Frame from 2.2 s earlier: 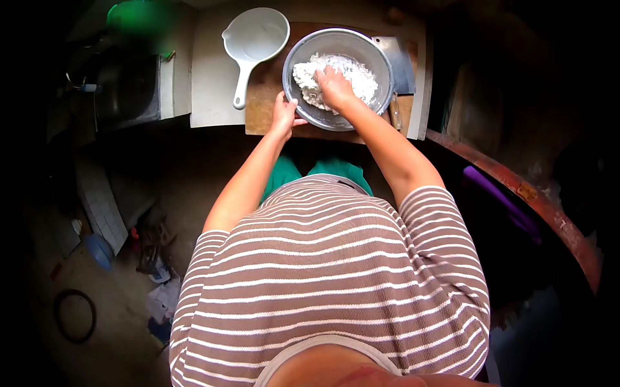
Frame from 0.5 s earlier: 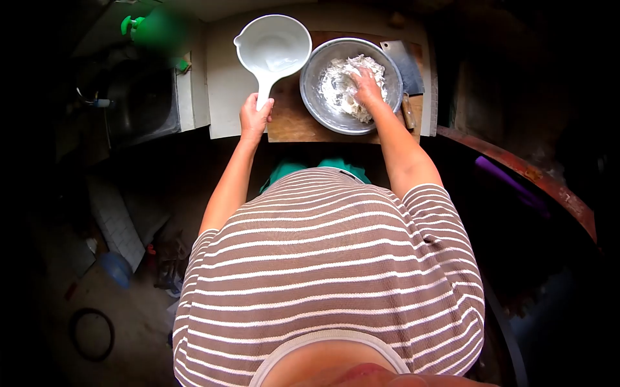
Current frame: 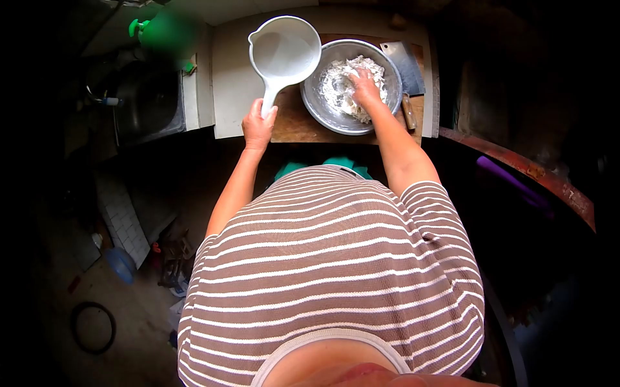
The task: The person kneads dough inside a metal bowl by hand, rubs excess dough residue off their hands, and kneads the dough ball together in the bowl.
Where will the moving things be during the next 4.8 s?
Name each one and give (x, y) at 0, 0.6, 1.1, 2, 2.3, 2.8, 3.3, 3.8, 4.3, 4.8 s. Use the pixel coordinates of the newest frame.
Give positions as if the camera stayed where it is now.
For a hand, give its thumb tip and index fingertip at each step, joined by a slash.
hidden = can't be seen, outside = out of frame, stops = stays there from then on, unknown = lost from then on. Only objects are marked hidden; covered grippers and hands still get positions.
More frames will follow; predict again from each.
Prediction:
left hand: (276, 107)/(266, 104) (278, 107)/(268, 100) (279, 106)/(268, 98) (281, 105)/(270, 99) (281, 105)/(270, 99) (276, 90)/(271, 91) (300, 89)/(296, 72) (309, 77)/(306, 65) stops
right hand: (355, 94)/(347, 76) (354, 93)/(346, 76) (354, 94)/(346, 77) (352, 94)/(346, 77) (351, 94)/(346, 78) (351, 94)/(346, 79) (351, 94)/(355, 71) (336, 93)/(326, 78) (335, 105)/(321, 101) (316, 82)/(327, 66)

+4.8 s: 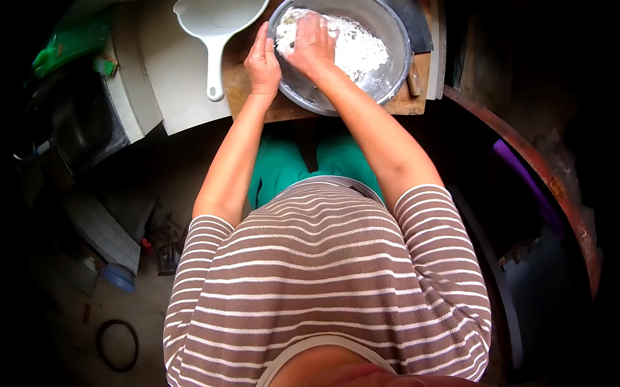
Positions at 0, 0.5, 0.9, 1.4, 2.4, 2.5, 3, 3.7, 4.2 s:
round metal bowl: (339, 50) (343, 59) (344, 58) (353, 57) (355, 54) (355, 54) (353, 53) (356, 58) (356, 57)
white dough: (334, 44) (342, 56) (344, 51) (347, 61) (353, 58) (355, 54) (345, 50) (364, 53) (360, 52)
left hand: (269, 40)/(266, 23) (274, 40)/(271, 26) (275, 42)/(271, 26) (282, 34)/(273, 15) (287, 33)/(287, 24) (288, 35)/(286, 25) (286, 44)/(281, 31) (289, 42)/(286, 30) (290, 42)/(287, 30)
right hand: (284, 44)/(299, 19) (297, 59)/(288, 47) (295, 39)/(295, 24) (312, 70)/(304, 50) (337, 51)/(334, 29) (348, 43)/(352, 12) (360, 66)/(338, 60) (381, 39)/(377, 13) (356, 32)/(360, 21)

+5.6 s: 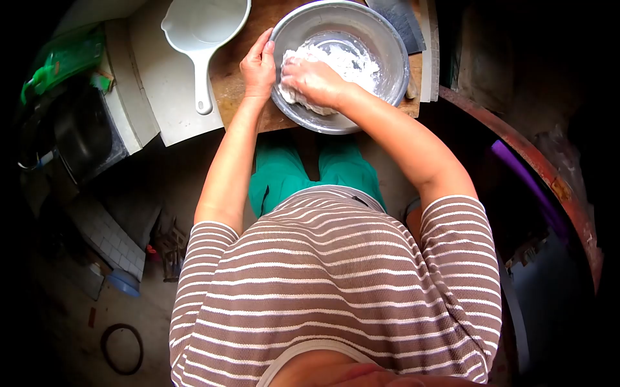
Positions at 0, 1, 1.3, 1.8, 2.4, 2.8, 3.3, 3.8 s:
round metal bowl: (338, 67) (331, 55) (331, 58) (330, 55) (325, 49) (325, 45) (324, 49) (331, 58)
white dough: (322, 76) (315, 65) (335, 77) (313, 55) (328, 60) (325, 47) (316, 46) (331, 63)
left hand: (272, 41)/(270, 29) (259, 51)/(259, 39) (260, 44)/(258, 33) (261, 52)/(258, 43) (255, 46)/(252, 35) (256, 44)/(251, 34) (255, 31)/(248, 20) (277, 85)/(271, 73)
right hand: (296, 89)/(290, 85) (288, 70)/(281, 62) (308, 101)/(301, 100) (302, 21)/(299, 14) (309, 73)/(302, 68) (311, 36)/(317, 15) (301, 36)/(304, 15) (330, 85)/(342, 64)

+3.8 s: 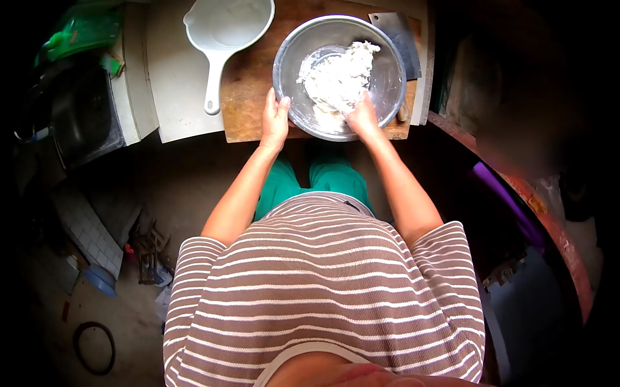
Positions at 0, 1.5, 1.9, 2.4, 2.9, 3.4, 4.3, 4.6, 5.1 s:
white dough: (339, 82) (334, 83) (340, 85) (339, 90) (350, 90) stops
left hand: (287, 96)/(282, 84) (287, 70)/(280, 57) (286, 65)/(282, 55) (286, 62)/(282, 52) (285, 60)/(283, 52) (287, 57)/(284, 48) (375, 105)/(370, 74) (379, 62)/(366, 42) (375, 67)/(370, 72)
right hand: (334, 103)/(348, 85) (336, 36)/(336, 35) (307, 70)/(310, 69) (324, 58)/(323, 63) (306, 51)/(303, 46) (305, 47)/(304, 40) (383, 75)/(356, 59) (383, 92)/(354, 69) (333, 78)/(343, 57)

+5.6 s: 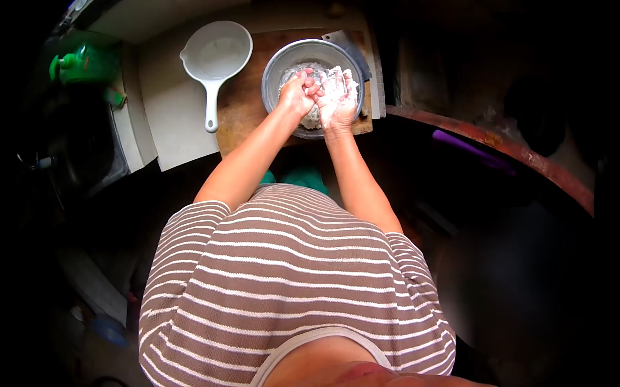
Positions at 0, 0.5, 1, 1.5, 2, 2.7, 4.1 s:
left hand: (302, 70)/(311, 71) (301, 65)/(305, 61) (306, 71)/(320, 81) (310, 72)/(324, 78) (336, 80)/(336, 81) (304, 63)/(312, 64) (331, 79)/(317, 62)
right hand: (354, 82)/(343, 69) (339, 84)/(319, 78) (318, 69)/(299, 81) (309, 75)/(303, 73) (320, 85)/(319, 78) (326, 109)/(321, 96) (312, 87)/(307, 79)

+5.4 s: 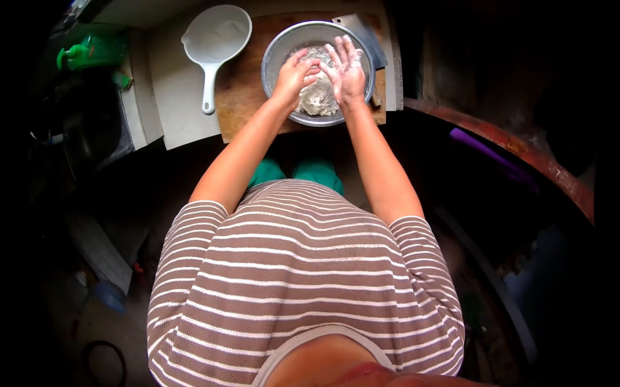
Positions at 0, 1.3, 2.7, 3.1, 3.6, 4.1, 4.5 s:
white dough: (322, 87) (322, 87) (322, 87) (322, 87) (322, 87) (321, 84) (308, 68)
left hand: (311, 56)/(306, 49) (298, 32)/(307, 37) (307, 60)/(319, 64) (318, 60)/(319, 57) (305, 63)/(308, 56) (310, 82)/(307, 75) (302, 81)/(289, 60)
right hand: (358, 48)/(344, 37) (334, 69)/(319, 56) (306, 79)/(301, 58) (302, 75)/(300, 69) (313, 84)/(305, 76) (320, 81)/(340, 62) (308, 68)/(321, 45)

